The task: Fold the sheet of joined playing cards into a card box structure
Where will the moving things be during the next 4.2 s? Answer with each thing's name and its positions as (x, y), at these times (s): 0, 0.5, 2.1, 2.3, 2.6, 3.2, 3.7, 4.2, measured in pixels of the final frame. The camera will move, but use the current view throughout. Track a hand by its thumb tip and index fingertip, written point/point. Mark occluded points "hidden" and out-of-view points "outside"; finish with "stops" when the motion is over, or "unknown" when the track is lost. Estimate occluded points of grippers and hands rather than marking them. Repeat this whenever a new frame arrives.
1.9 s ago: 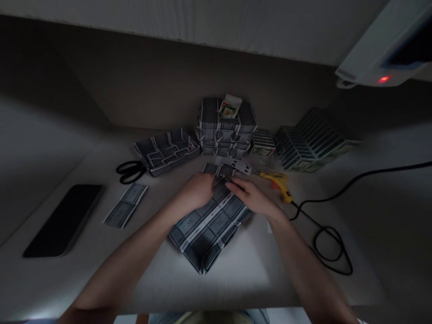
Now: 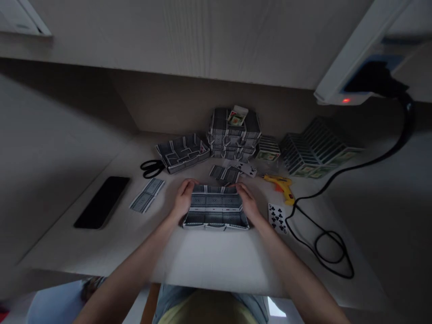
open box made of playing cards: (215, 208) (213, 206) (219, 206) (216, 207) (215, 208) (215, 211) (211, 228) (208, 213)
left hand: (193, 183)/(197, 186) (192, 187)/(196, 178) (185, 177)/(190, 177) (200, 188)/(200, 174) (199, 196)/(202, 175) (203, 199)/(204, 172) (201, 195)/(208, 183) (190, 182)/(195, 176)
right hand: (238, 185)/(229, 185) (241, 190)/(235, 182) (246, 188)/(238, 190) (235, 191)/(234, 184) (234, 202)/(234, 181) (224, 206)/(236, 179) (229, 198)/(227, 183) (230, 195)/(231, 177)

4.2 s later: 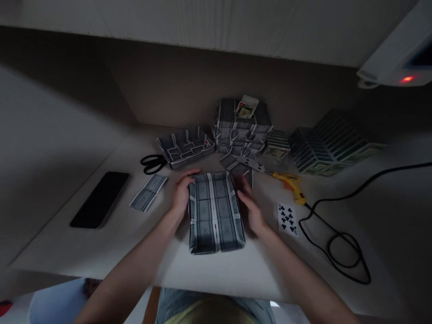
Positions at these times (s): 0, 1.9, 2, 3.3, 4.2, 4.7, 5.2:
open box made of playing cards: (215, 212) (223, 197) (226, 198) (225, 208) (228, 208) (226, 194) (226, 203)
left hand: (195, 179)/(201, 172) (191, 179)/(196, 168) (191, 175)/(194, 166) (201, 190)/(209, 182) (200, 187)/(208, 184) unknown
right hand: (240, 193)/(240, 174) (275, 185)/(267, 178) unknown

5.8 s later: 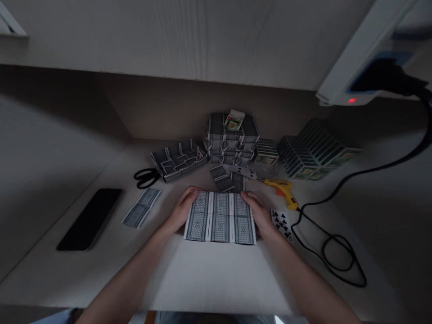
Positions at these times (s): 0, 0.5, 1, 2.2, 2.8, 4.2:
open box made of playing cards: (220, 217) (216, 213) (217, 213) (212, 224) (209, 223) (220, 245)
strip of joined playing cards: (237, 183) (237, 183) (237, 183) (242, 185) hidden (239, 196)
left hand: (198, 191)/(203, 193) (189, 187)/(191, 181) (172, 181)/(186, 180) (190, 202)/(197, 196) (189, 198)/(195, 193) (206, 194)/(209, 189)
right hand: (244, 195)/(242, 198) (246, 197)/(240, 192) (258, 210)/(252, 206) (240, 195)/(247, 183) (251, 190)/(252, 185) (235, 190)/(240, 189)

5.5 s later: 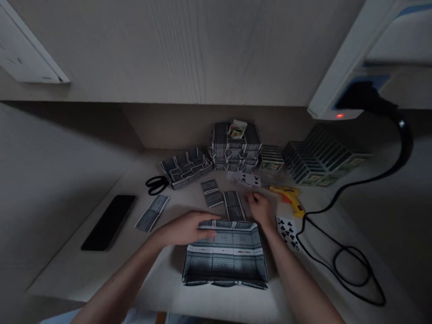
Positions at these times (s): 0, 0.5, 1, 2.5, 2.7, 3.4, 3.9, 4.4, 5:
open box made of playing cards: (225, 254) (219, 237) (219, 237) (219, 237) (219, 237) (219, 237) (219, 237) (217, 245) (222, 248)
card tray holding card scraps: (185, 167) (185, 167) (189, 168) (191, 174) stops
left hand: (216, 231)/(224, 221) (204, 179)/(207, 180) (192, 176)/(192, 165) (196, 195)/(196, 189) (193, 194)/(196, 193) (184, 200)/(187, 196) (190, 197)/(194, 191) (198, 219)/(202, 209) (199, 219)/(203, 215)
right hand: (248, 192)/(246, 200) (237, 200)/(243, 186) (235, 203)/(239, 190) (234, 203)/(239, 191) (236, 200)/(239, 193) (243, 198)/(242, 190) (240, 199)/(243, 188) (292, 195)/(295, 192) unknown

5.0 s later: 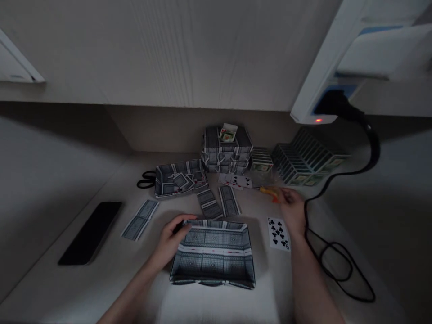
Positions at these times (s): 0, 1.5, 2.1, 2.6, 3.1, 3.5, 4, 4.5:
strip of joined playing cards: (140, 220) (145, 214) (200, 201) (182, 200) stops
strip of joined playing cards: (229, 201) (231, 203) (241, 195) (225, 203) (211, 192) stops
single playing card piece: (227, 179) (227, 179) (227, 179) (227, 179) (227, 179) (232, 181) (235, 186) (235, 186)
left hand: (190, 224)/(195, 219) (149, 223)/(140, 221) (194, 199)/(192, 199) (223, 199)/(224, 200) (213, 197)/(216, 191) (214, 199)/(216, 188) stops

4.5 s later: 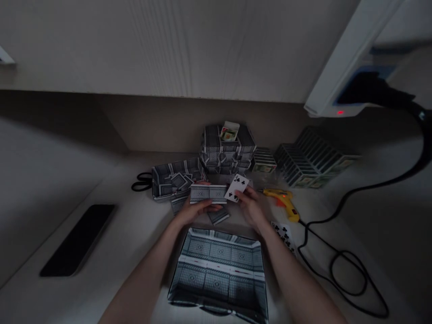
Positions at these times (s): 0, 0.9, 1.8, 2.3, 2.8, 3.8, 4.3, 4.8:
single playing card piece: (237, 188) (237, 194) (230, 208) (231, 198) (231, 197) (225, 198) (224, 193) (221, 191)
left hand: (213, 202)/(214, 189) (211, 201)/(211, 186) (215, 197)/(215, 193) (215, 194)/(213, 215) (215, 194)/(219, 202) (218, 194)/(220, 197) (214, 194)/(211, 212) (219, 195)/(222, 206)
right hand: (238, 192)/(240, 184) (235, 196)/(236, 184) (229, 202)/(228, 196) (230, 202)/(230, 202) (230, 201)/(230, 201) (224, 203)/(223, 204) (228, 196)/(228, 194) (225, 198)/(225, 187)

